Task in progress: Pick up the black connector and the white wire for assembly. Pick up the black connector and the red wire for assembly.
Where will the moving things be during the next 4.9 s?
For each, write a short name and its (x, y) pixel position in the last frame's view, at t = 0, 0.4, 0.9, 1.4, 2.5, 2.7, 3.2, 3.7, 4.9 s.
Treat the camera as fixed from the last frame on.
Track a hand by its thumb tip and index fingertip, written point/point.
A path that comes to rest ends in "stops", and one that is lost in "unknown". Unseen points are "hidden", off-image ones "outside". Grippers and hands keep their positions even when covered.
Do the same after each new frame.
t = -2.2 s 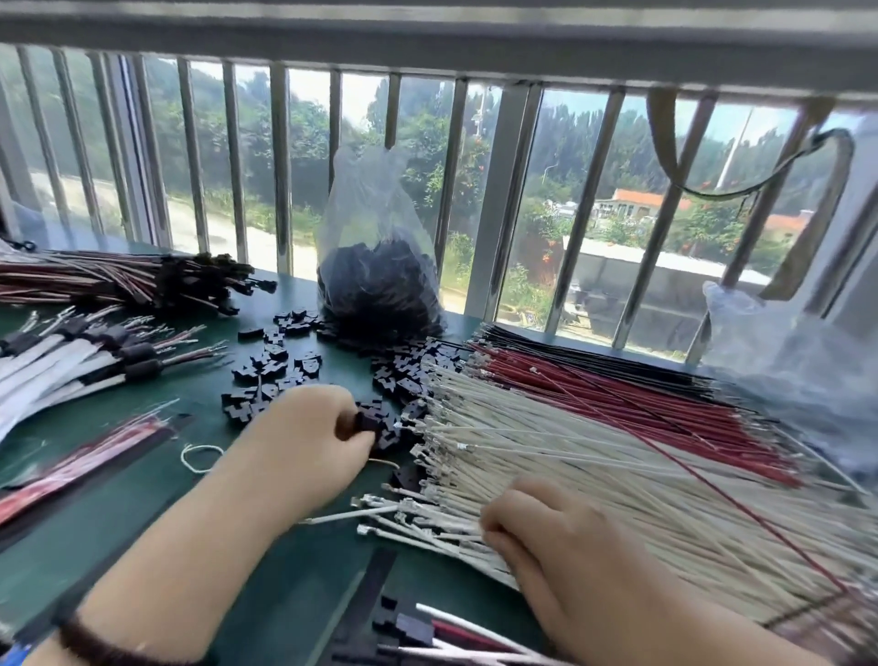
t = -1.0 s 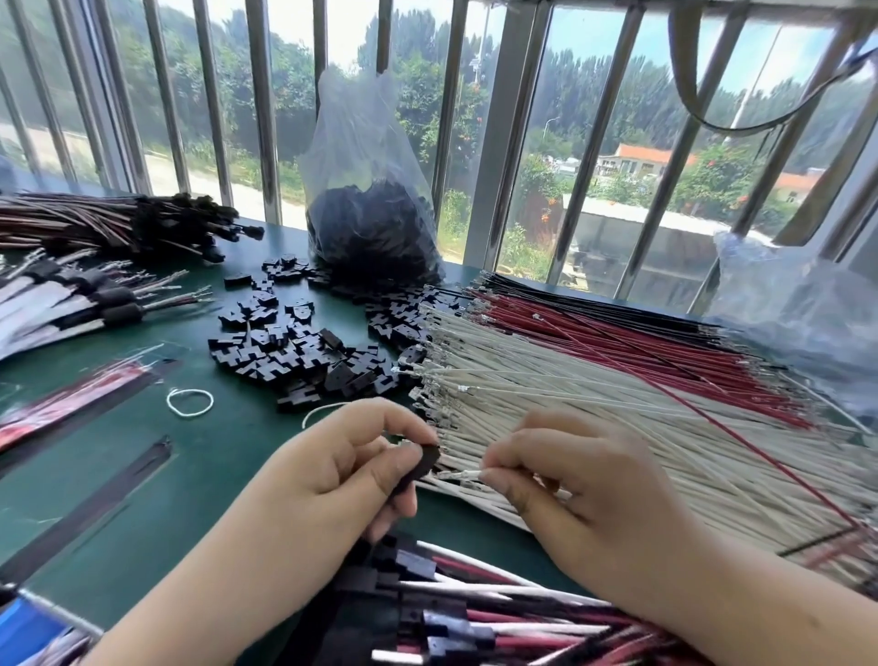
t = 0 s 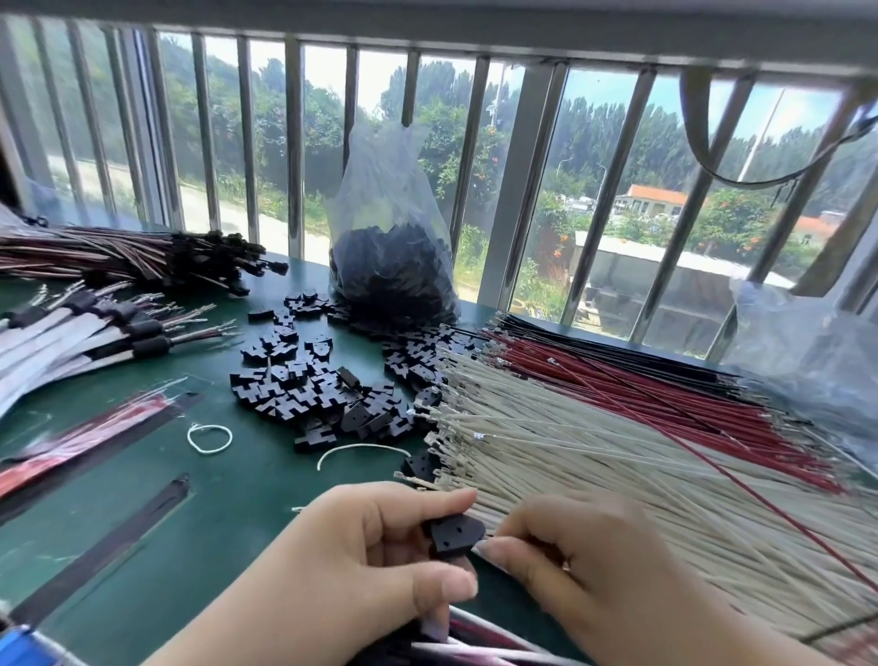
black plastic connector: (454, 534) (462, 518) (475, 520) (474, 525) (455, 507) (452, 501) (453, 513) stops
white wire: (480, 548) (498, 530) (503, 538) (637, 565) (615, 543) (610, 532) (542, 563) (538, 564) (600, 567)
red wire: (727, 474) (727, 474) (727, 474) (592, 394) (580, 352) (553, 364) (762, 540) (732, 524) (611, 531)
left hand: (508, 601)/(500, 477) (483, 580)/(489, 532) (487, 518)/(479, 522) (470, 519)/(463, 520) (457, 504)/(454, 503) (450, 499)/(451, 498) (457, 527)/(459, 517) (455, 526)/(462, 520) (475, 550)/(458, 522)
right hand: (493, 558)/(483, 528) (498, 518)/(527, 565) (498, 541)/(508, 555) (599, 399)/(594, 405) (575, 351)/(562, 345) (564, 353)/(548, 357) (501, 520)/(498, 523) (500, 521)/(493, 506) (541, 438)/(508, 477)

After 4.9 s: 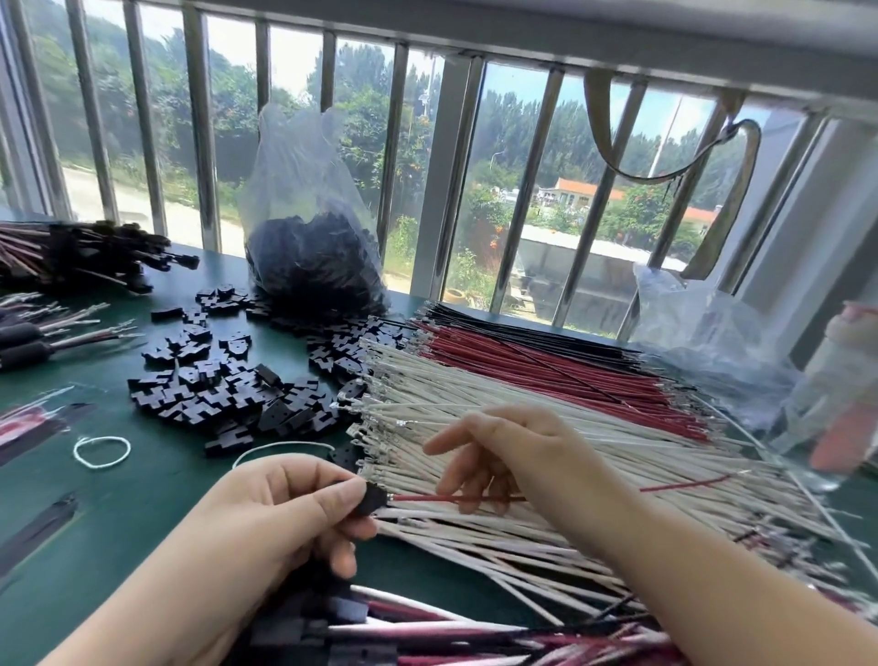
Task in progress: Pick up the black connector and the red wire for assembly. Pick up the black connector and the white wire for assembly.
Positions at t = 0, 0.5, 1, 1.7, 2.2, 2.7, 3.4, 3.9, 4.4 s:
black plastic connector: (366, 499) (364, 513) hidden hidden (383, 508) (381, 517) (385, 534) stops
white wire: (508, 533) (454, 547) hidden hidden (539, 530) (541, 543) (475, 553) (456, 549) (444, 557)
red wire: (514, 499) (607, 487) hidden hidden (538, 513) (547, 521) (689, 543) (668, 546) (650, 558)
black wire: hidden hidden hidden hidden (560, 423) (567, 453) (638, 491) (611, 484) (600, 473)
right hand: (455, 419)/(424, 460) (402, 509)/(401, 512) unknown

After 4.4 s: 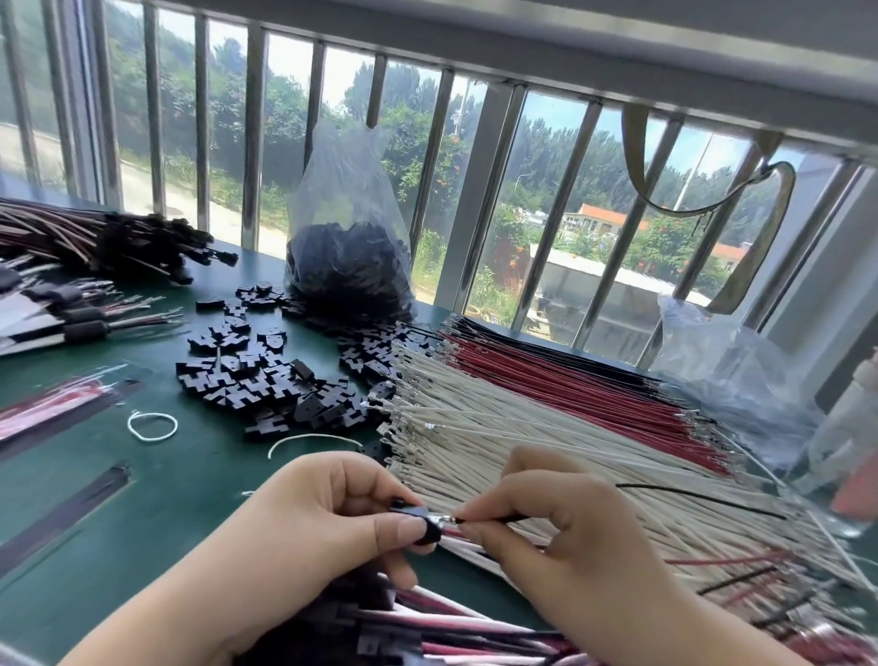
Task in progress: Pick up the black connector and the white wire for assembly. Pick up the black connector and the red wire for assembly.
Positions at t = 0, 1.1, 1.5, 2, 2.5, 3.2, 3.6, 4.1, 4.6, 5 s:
black plastic connector: (418, 526) (425, 530) (426, 520) (424, 515) (419, 511) (422, 524) (429, 543) (432, 551) (432, 535) (431, 529)
white wire: (473, 552) (499, 567) (490, 568) (490, 554) (478, 544) (471, 549) (506, 592) (511, 592) (512, 578) (511, 569)
red wire: (679, 563) (741, 571) (721, 580) (716, 577) (681, 559) (673, 552) (463, 550) (467, 565) (465, 545) (467, 540)
black wire: (628, 486) (642, 508) (617, 494) (622, 491) (620, 477) (621, 463) (641, 473) (620, 460) (632, 470) (635, 467)
left hand: (430, 546)/(434, 517) (439, 548)/(445, 513) (445, 534)/(442, 500) (447, 531)/(444, 502) (436, 545)/(435, 498) (452, 562)/(432, 523) (448, 589)/(425, 547) (446, 583)/(429, 543) (440, 574)/(426, 532) (445, 579)/(438, 536)
right hand: (454, 528)/(445, 503) (439, 541)/(445, 537) (443, 536)/(440, 522) (448, 523)/(449, 518) (457, 518)/(451, 505) (462, 537)/(463, 546) (464, 546)/(469, 559) (470, 571)/(480, 581) (456, 548)/(468, 558) (461, 539)/(467, 555)

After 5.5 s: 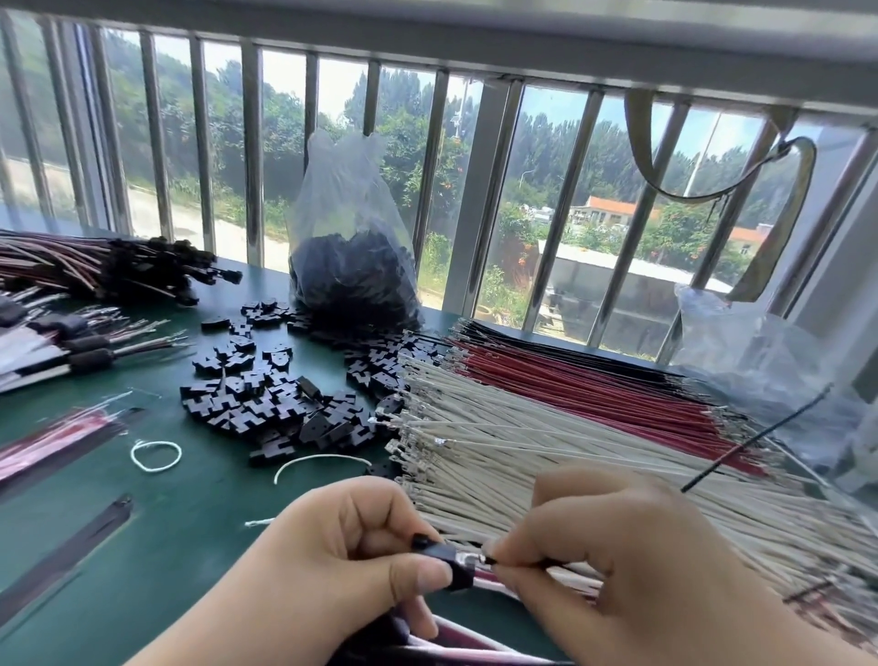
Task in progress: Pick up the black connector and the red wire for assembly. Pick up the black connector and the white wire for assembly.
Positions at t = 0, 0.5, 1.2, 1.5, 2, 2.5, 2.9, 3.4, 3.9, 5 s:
black plastic connector: (444, 563) (433, 541) (444, 552) hidden hidden hidden hidden hidden hidden hidden
white wire: (501, 589) (501, 575) (521, 590) hidden hidden hidden hidden hidden hidden hidden
red wire: (487, 577) (474, 549) (482, 559) hidden hidden hidden hidden hidden hidden hidden
black wire: (693, 483) (669, 488) (706, 533) (767, 523) (751, 580) stops
black plastic connector: hidden hidden hidden hidden hidden (372, 474) (340, 421) (396, 548) (393, 522) (389, 535)
white wire: hidden hidden hidden hidden hidden (436, 527) (512, 549) (439, 521) (481, 515) (433, 552)
left hand: (457, 604)/(447, 572) (469, 556)/(439, 535) (447, 558)/(441, 545) (433, 540)/(433, 586) (314, 408)/(330, 435) (369, 472)/(397, 468) (341, 438)/(349, 416) (398, 516)/(400, 527) (394, 562)/(403, 485) (397, 608)/(398, 514)
right hand: (489, 588)/(479, 568) (470, 550)/(450, 535) (474, 548)/(485, 568) (522, 646)/(501, 664) (427, 583)/(426, 536) (487, 599)/(464, 568) (437, 541)/(417, 513) (443, 528)/(445, 516) (451, 527)/(450, 513) (448, 545)/(443, 551)

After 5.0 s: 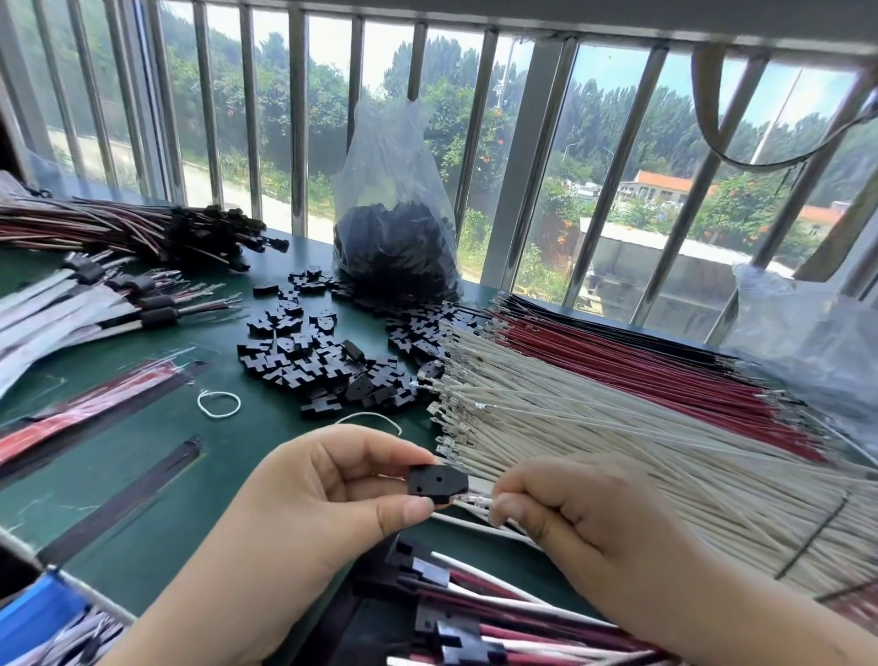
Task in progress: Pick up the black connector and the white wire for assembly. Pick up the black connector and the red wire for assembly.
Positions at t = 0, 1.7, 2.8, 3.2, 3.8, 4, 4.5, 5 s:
black plastic connector: (438, 482) hidden (429, 477) (430, 477) (428, 474) (428, 474) (433, 461) (450, 487)
white wire: (477, 501) hidden (571, 509) (570, 508) (566, 505) (570, 503) (592, 499) (566, 529)
red wire: hidden hidden hidden hidden (551, 362) (559, 353) (603, 375) (708, 456)

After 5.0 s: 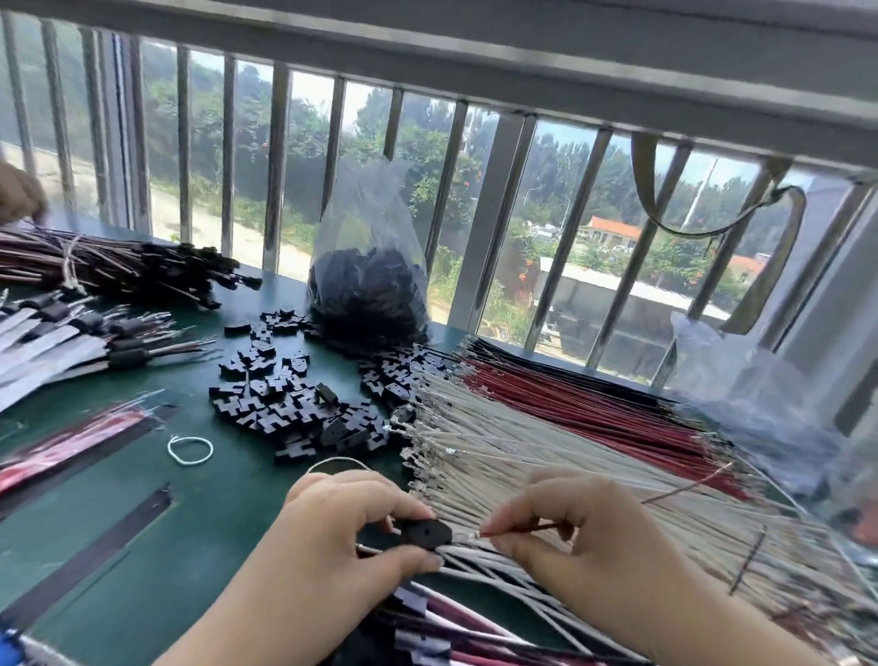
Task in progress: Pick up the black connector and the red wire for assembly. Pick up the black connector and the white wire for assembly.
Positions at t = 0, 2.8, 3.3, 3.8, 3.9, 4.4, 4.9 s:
black plastic connector: (424, 533) hidden hidden (430, 549) (430, 549) (429, 545) (424, 540)
white wire: (528, 570) hidden hidden (542, 585) (542, 583) (544, 584) (549, 577)
red wire: (645, 501) hidden hidden (560, 579) (559, 578) (562, 576) (548, 557)
black wire: hidden hidden hidden hidden (519, 402) (586, 358) (557, 506)

